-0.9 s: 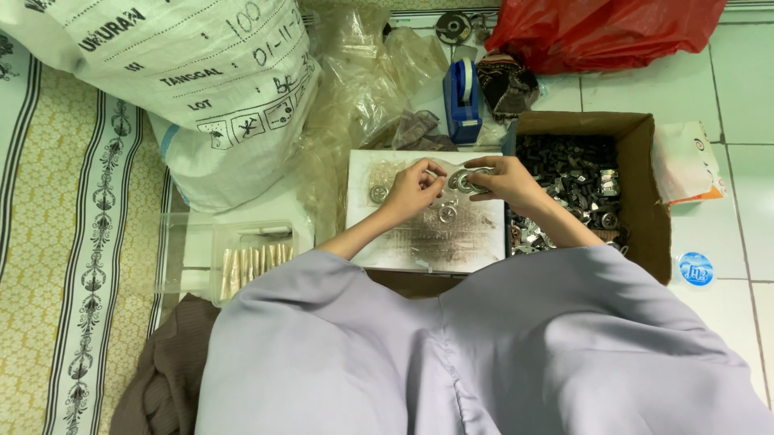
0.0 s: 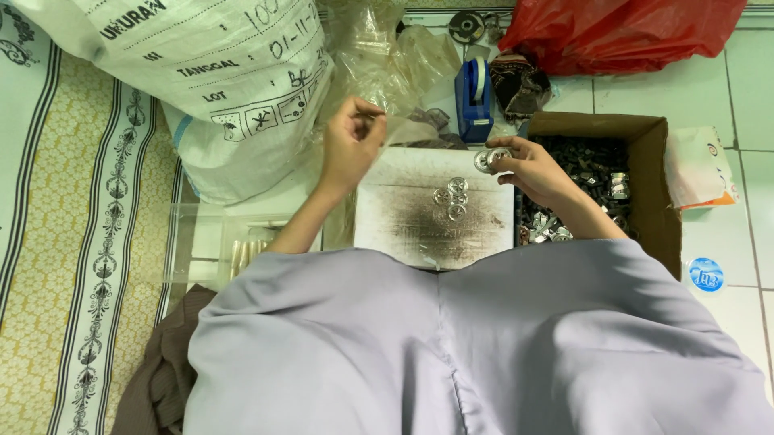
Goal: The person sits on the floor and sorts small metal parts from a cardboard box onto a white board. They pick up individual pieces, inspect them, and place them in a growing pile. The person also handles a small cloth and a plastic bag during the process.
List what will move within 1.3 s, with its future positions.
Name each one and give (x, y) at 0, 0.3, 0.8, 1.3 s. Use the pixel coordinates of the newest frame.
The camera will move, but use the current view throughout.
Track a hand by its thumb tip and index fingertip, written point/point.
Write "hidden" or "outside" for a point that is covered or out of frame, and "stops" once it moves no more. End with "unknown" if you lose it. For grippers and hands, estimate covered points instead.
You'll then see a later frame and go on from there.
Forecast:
round silver metal part: (490, 160) (475, 172) (474, 175) (486, 152)
small clear plastic bag: (405, 133) (436, 165) (449, 166) (414, 148)
left hand: (384, 120)/(384, 114) (447, 170)/(446, 164) (453, 171)/(454, 165) (393, 130)/(394, 125)
right hand: (492, 162)/(488, 145) (478, 177)/(472, 159) (468, 182)/(464, 163) (474, 159)/(475, 147)

